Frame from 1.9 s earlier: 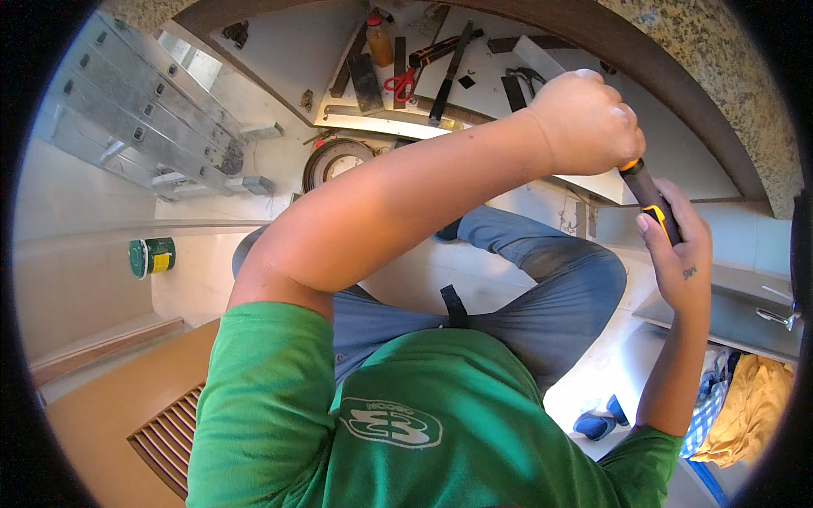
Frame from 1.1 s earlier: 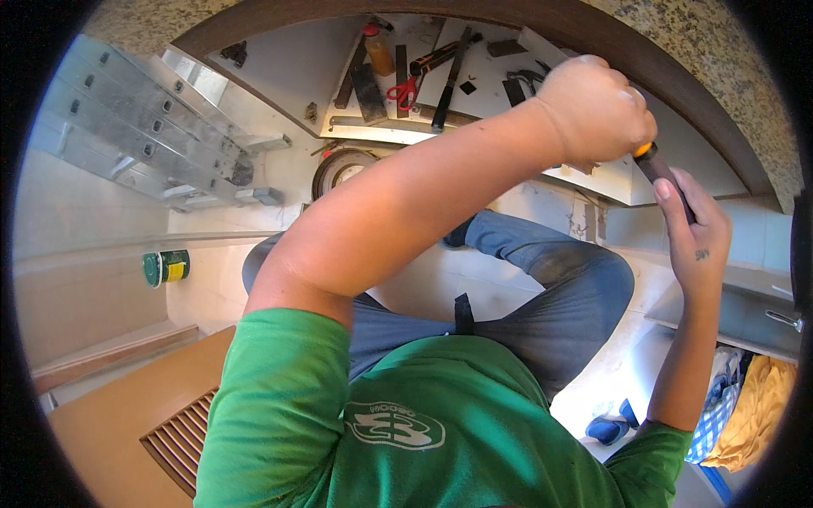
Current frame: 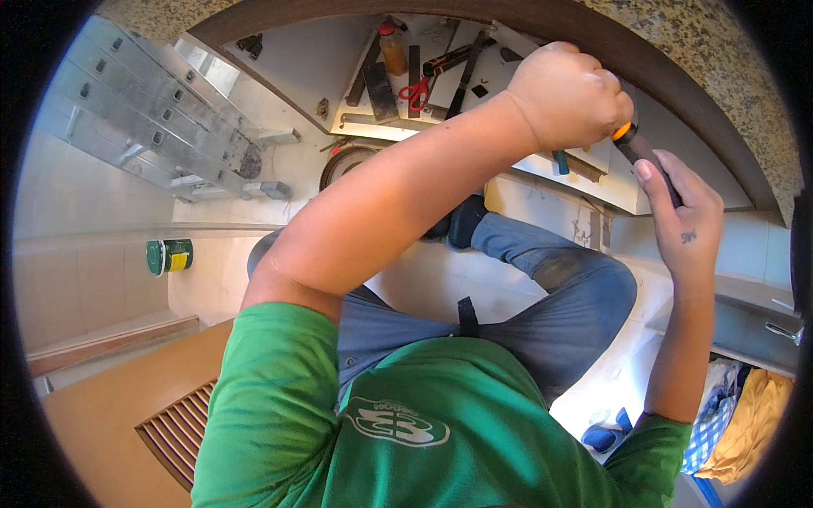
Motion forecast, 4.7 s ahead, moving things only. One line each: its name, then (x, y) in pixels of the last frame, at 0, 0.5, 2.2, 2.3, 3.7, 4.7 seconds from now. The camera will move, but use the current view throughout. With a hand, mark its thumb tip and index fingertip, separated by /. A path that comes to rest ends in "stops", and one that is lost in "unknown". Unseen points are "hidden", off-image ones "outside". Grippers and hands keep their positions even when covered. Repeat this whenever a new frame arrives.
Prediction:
flat metal file with black and yellow handle: (625, 133) (538, 119) (623, 315) (623, 311) (517, 156) (519, 157)
left hand: (605, 116)/(596, 112) (529, 108)/(526, 102) (404, 307)/(403, 286) (408, 312)/(406, 289) (410, 12)/(420, 12) (337, 19)/(348, 15)
right hand: (643, 167)/(656, 157) (572, 156)/(589, 142) (630, 361)/(613, 355) (629, 357)/(612, 352) (539, 210)/(543, 193) (536, 209)/(541, 195)

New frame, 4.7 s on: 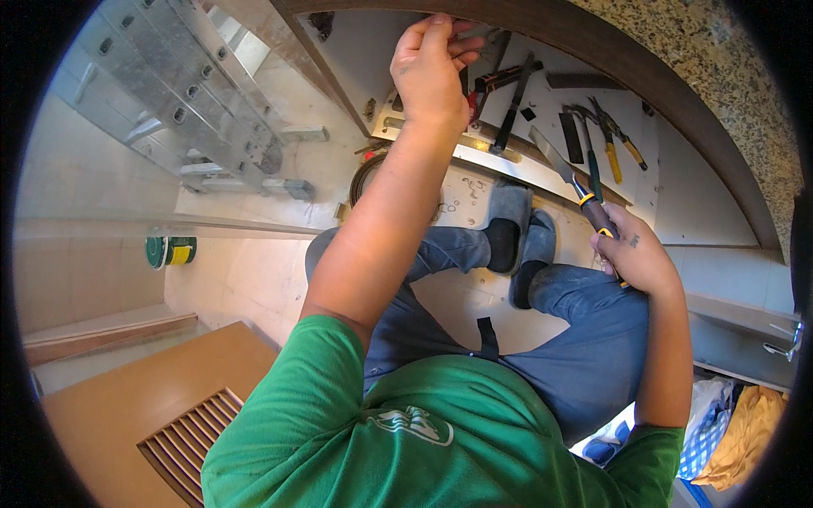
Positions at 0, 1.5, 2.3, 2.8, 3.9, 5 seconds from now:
left hand: (441, 20)/(448, 18) (413, 15)/(399, 18) (422, 12)/(416, 22) (427, 13)/(419, 21) (427, 177)/(436, 181) (456, 218)/(452, 223)

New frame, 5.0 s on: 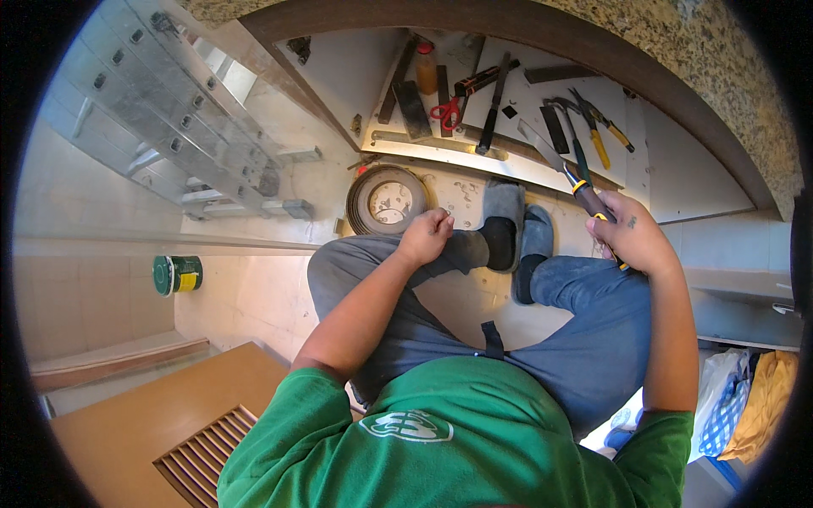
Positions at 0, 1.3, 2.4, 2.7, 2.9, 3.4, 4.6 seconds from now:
flat metal file with black and yellow handle: (572, 179) (543, 211) (589, 151) (626, 148) (641, 150) (645, 145) (642, 135)
left hand: (449, 221)/(446, 226) (426, 133)/(440, 143) (534, 93)/(546, 99) (577, 91)/(587, 100) (608, 95)/(605, 104) (616, 86)/(605, 95) (618, 80)/(597, 89)
right hand: (589, 223)/(595, 221) (579, 258)/(573, 247) (623, 218)/(623, 194) (653, 206)/(662, 192) (668, 205)/(679, 200) unknown

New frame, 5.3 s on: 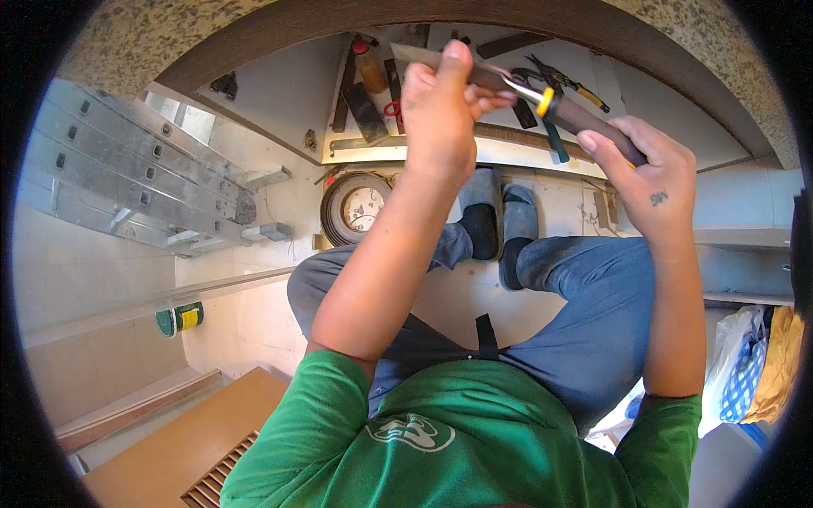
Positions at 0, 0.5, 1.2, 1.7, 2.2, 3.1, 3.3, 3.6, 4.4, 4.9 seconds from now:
flat metal file with black and yellow handle: (522, 90) (613, 103) (607, 98) (586, 91) (576, 86) (545, 85) (583, 95) (620, 110) stops
left hand: (462, 34)/(461, 56) (568, 39)/(554, 58) (553, 33)/(540, 54) (526, 28)/(523, 47) (518, 26)/(508, 41) (482, 31)/(495, 47) (529, 37)/(523, 49) (575, 46)/(561, 57) (571, 44)/(559, 56) (568, 46)/(552, 57)
right hand: (587, 143)/(610, 132) (659, 153)/(676, 152) (656, 146)/(671, 147) (639, 146)/(656, 147) (629, 134)/(647, 134) (601, 143)/(624, 133) (630, 154)/(651, 144) (658, 164)/(674, 161) (658, 167)/(676, 165) (653, 160)/(671, 159)

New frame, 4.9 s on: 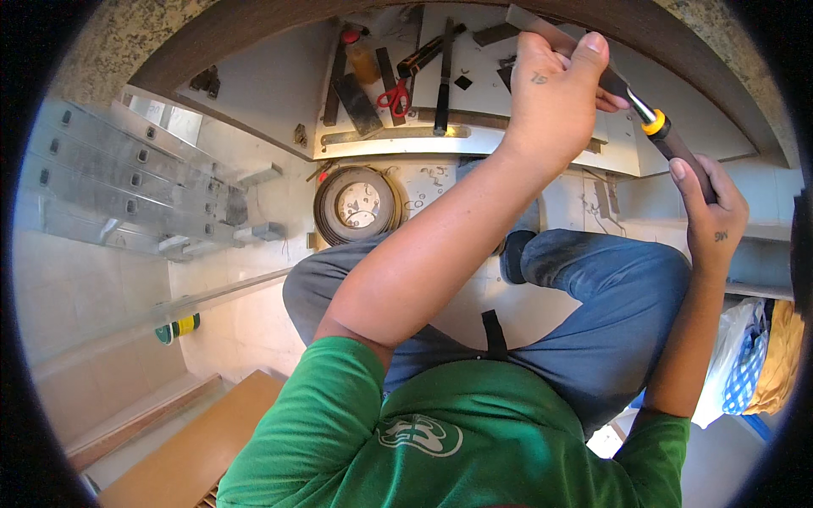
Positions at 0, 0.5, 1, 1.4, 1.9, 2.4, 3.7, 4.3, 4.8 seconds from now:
flat metal file with black and yellow handle: (638, 104) (616, 92) (609, 86) (589, 78) (595, 92) (589, 79) (595, 87) (584, 81) (563, 77)
left hand: (586, 34)/(565, 45) (573, 24)/(558, 37) (558, 21)/(546, 36) (530, 12)/(531, 30) (543, 24)/(534, 36) (529, 13)/(520, 24) (528, 17)/(524, 35) (519, 8)/(515, 25) (506, 7)/(506, 23)
right hand: (670, 158)/(686, 156) (663, 153)/(683, 150) (654, 144)/(676, 144) (639, 137)/(661, 134) (638, 152)/(643, 130) (630, 128)/(646, 124) (629, 135)/(646, 134) (625, 127)/(642, 130) (614, 126)/(631, 126)

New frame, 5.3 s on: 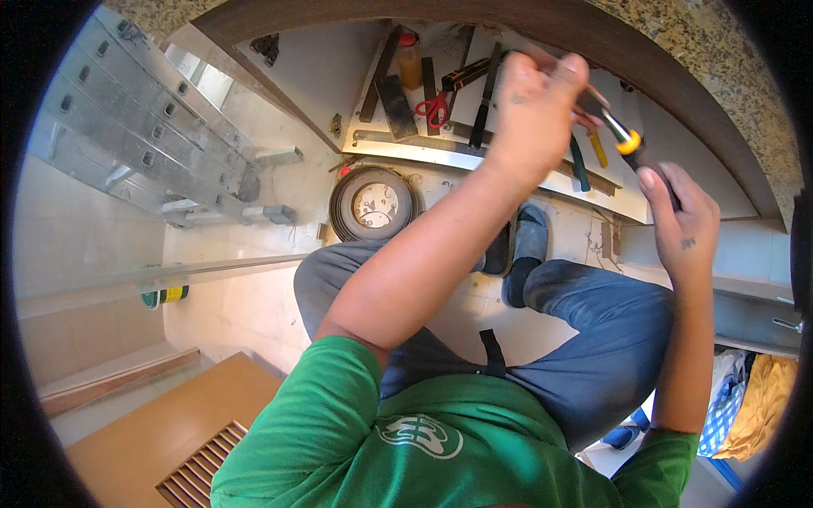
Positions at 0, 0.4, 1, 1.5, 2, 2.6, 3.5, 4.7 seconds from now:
flat metal file with black and yellow handle: (614, 124) (598, 115) (570, 108) (604, 186) (599, 185) (601, 188) (600, 191) (629, 225)
left hand: (581, 57)/(572, 68) (555, 46)/(551, 61) (530, 42)/(525, 56) (452, 57)/(459, 54) (466, 22)/(478, 28) (463, 21)/(471, 27) (496, 28)/(501, 31) (335, 260)/(317, 241)
right hand: (640, 169)/(652, 175) (634, 167)/(646, 171) (611, 162)/(625, 172) (636, 219)/(645, 229) (629, 216)/(635, 231) (630, 219)/(637, 236) (629, 221)/(636, 235) (646, 253)/(650, 263)

